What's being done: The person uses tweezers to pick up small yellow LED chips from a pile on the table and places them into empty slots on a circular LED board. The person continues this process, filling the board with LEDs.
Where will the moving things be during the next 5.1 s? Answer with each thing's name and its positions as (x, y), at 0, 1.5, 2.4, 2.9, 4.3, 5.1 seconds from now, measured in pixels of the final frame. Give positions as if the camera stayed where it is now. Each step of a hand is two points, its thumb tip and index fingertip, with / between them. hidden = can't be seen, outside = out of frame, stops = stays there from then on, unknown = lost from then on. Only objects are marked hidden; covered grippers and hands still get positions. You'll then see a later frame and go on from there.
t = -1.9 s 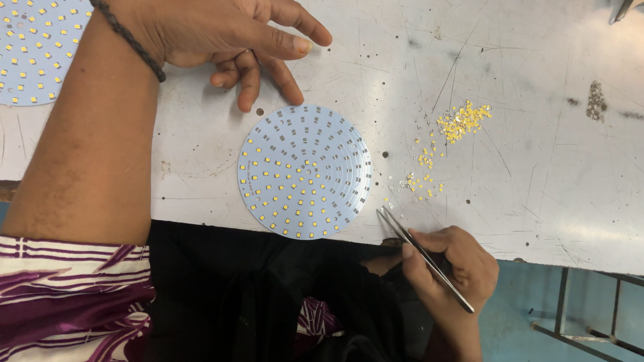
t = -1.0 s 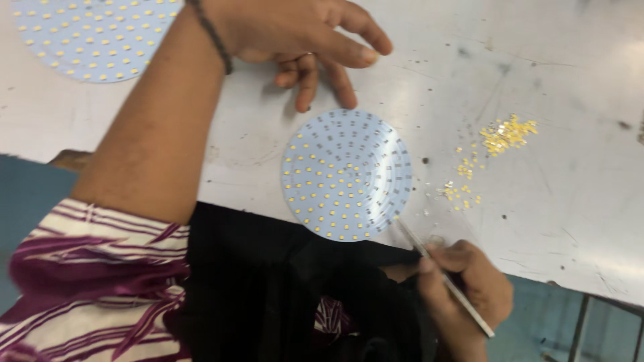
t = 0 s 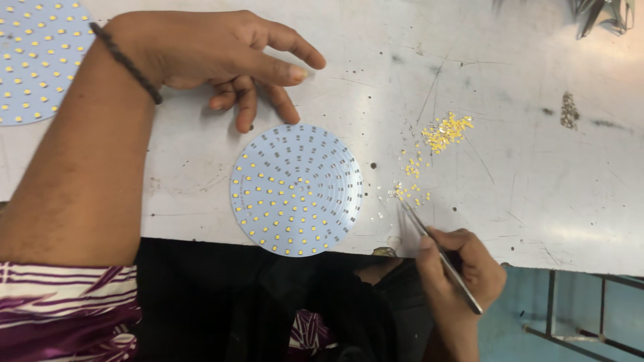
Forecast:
metal tweezers: (440, 255) (382, 250) (451, 240) (455, 241) (494, 213) (474, 209)
right hand: (426, 234)/(435, 233) (359, 242)/(367, 230) (430, 226)/(439, 217) (438, 227)/(444, 219) (477, 196)/(478, 195) (454, 196)/(456, 189)

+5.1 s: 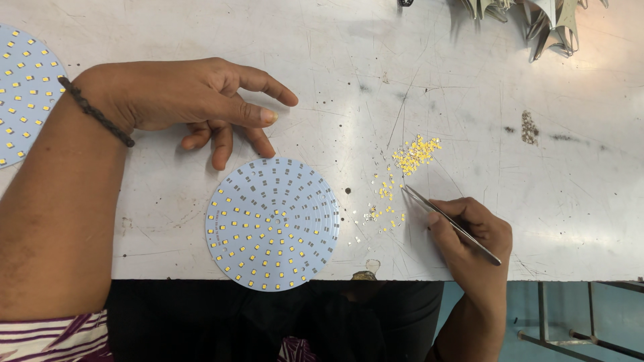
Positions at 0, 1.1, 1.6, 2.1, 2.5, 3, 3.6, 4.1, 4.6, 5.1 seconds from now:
metal tweezers: (452, 225) (365, 255) (452, 228) (436, 225) (372, 262) (413, 250) (439, 223) (408, 265) (389, 264) (437, 248)
left hand: (275, 121)/(290, 102) (274, 133)/(287, 104) (274, 127)/(293, 109) (275, 130)/(301, 109) (270, 136)/(286, 105) (270, 130)/(289, 108) (280, 128)/(295, 110) (271, 130)/(286, 105) (271, 132)/(287, 108) (272, 129)/(294, 112)
right hand: (432, 214)/(433, 206) (340, 252)/(343, 237) (437, 212)/(436, 206) (417, 213)/(419, 203) (348, 259)/(353, 243) (385, 235)/(388, 228) (421, 213)/(424, 203) (381, 257)/(388, 244) (365, 264)/(369, 249) (416, 237)/(419, 229)

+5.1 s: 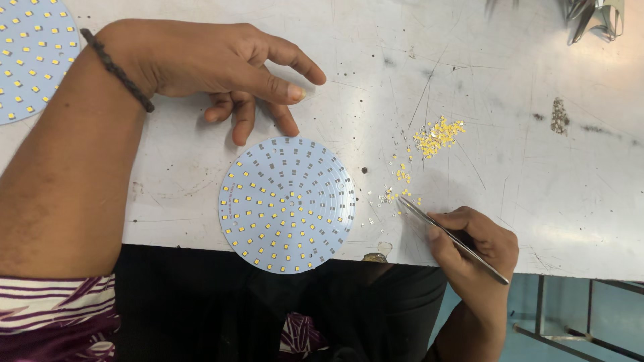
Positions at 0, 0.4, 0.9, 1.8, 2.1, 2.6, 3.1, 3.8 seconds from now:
metal tweezers: (453, 240) (448, 237) (447, 234) (450, 238) (436, 256) (424, 242) (464, 238) (459, 228)
right hand: (431, 227)/(435, 220) (426, 225)/(430, 216) (426, 224)/(431, 212) (429, 229)/(433, 216) (408, 249)/(412, 234) (399, 242)/(399, 227) (429, 224)/(430, 214) (436, 217)/(441, 208)

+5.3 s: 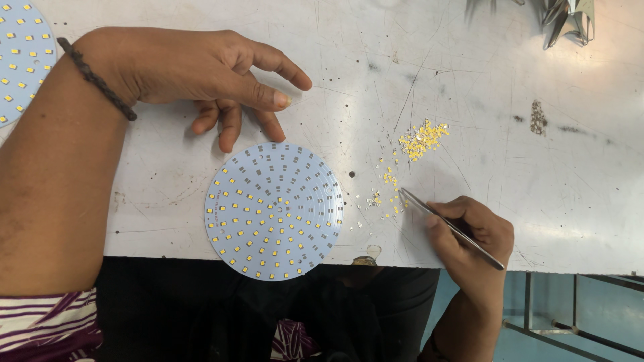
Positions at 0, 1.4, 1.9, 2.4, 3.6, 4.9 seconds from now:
metal tweezers: (453, 229) (409, 265) (435, 259) (447, 239) (445, 261) (394, 263)
left hand: (289, 107)/(304, 85) (285, 105)/(294, 79) (286, 107)/(300, 81) (284, 105)/(299, 81) (281, 104)/(293, 74) (282, 103)/(291, 71)
right hand: (429, 215)/(435, 208) (384, 260)/(392, 249) (410, 249)/(413, 239) (425, 229)/(431, 220) (423, 244)/(429, 239) (367, 256)/(374, 245)

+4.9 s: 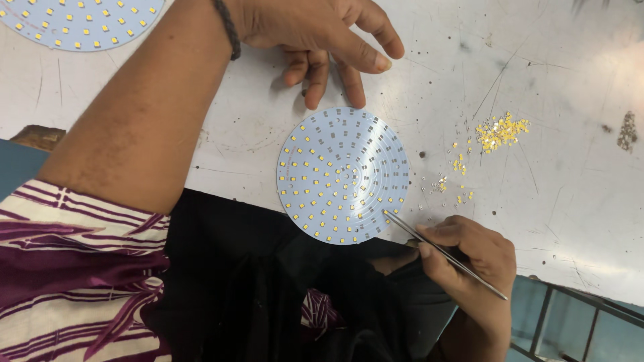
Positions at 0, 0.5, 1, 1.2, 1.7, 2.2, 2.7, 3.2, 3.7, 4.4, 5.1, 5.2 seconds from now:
metal tweezers: (446, 254) (454, 256) (498, 239) (497, 239) (498, 239) (429, 263) (423, 261) (496, 256) (492, 253) (424, 271) (491, 248) (489, 251)
small yellow LED chip: hidden hidden hidden hidden hidden (461, 197) (461, 197) (461, 197) (458, 195) (377, 215) hidden hidden
left hand: (381, 71)/(383, 44) (378, 67)/(385, 44) (381, 71)/(384, 57) (384, 74)/(383, 56) (386, 72)/(384, 54) (383, 67)/(388, 45) (381, 68)/(386, 46) (376, 67)/(380, 53) (375, 69)/(380, 53) (379, 65)/(382, 35) (384, 64)/(392, 49) (381, 65)/(384, 49)
right hand: (418, 243)/(426, 234) (435, 245)/(442, 237) (480, 224)/(486, 216) (477, 224)/(484, 217) (478, 225)/(485, 216) (406, 248)/(419, 240) (394, 241)/(407, 235) (479, 236)/(486, 235) (474, 236)/(482, 232) (403, 249)/(417, 248) (474, 229)/(481, 226) (474, 229)/(482, 226)

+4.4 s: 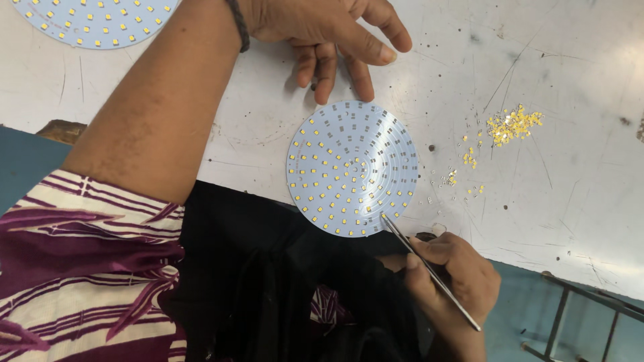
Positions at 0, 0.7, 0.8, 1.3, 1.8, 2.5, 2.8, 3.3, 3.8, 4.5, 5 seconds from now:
metal tweezers: (431, 271) (500, 249) (497, 251) (485, 252) (493, 247) (438, 273) (426, 277) (423, 275) (503, 254) (501, 248) (507, 251)
small yellow LED chip: hidden (460, 191) (460, 191) (460, 191) (452, 193) (389, 221) (385, 222) (385, 220) hidden hidden hidden
left hand: (383, 63)/(387, 33) (388, 62)/(397, 47) (385, 63)/(389, 47) (381, 66)/(386, 48) (379, 66)/(384, 43) (380, 63)/(380, 34) (377, 63)/(382, 38) (378, 65)/(384, 37) (376, 63)/(381, 41) (378, 63)/(381, 46) (374, 61)/(381, 39)
right hand: (409, 249)/(424, 248) (482, 229)/(490, 226) (482, 229)/(491, 226) (467, 233)/(475, 228) (473, 227)/(483, 221) (416, 252)/(429, 248) (409, 254)/(424, 257) (403, 251)/(419, 257) (491, 230)/(496, 230) (489, 227)/(496, 225) (494, 225)/(499, 224)

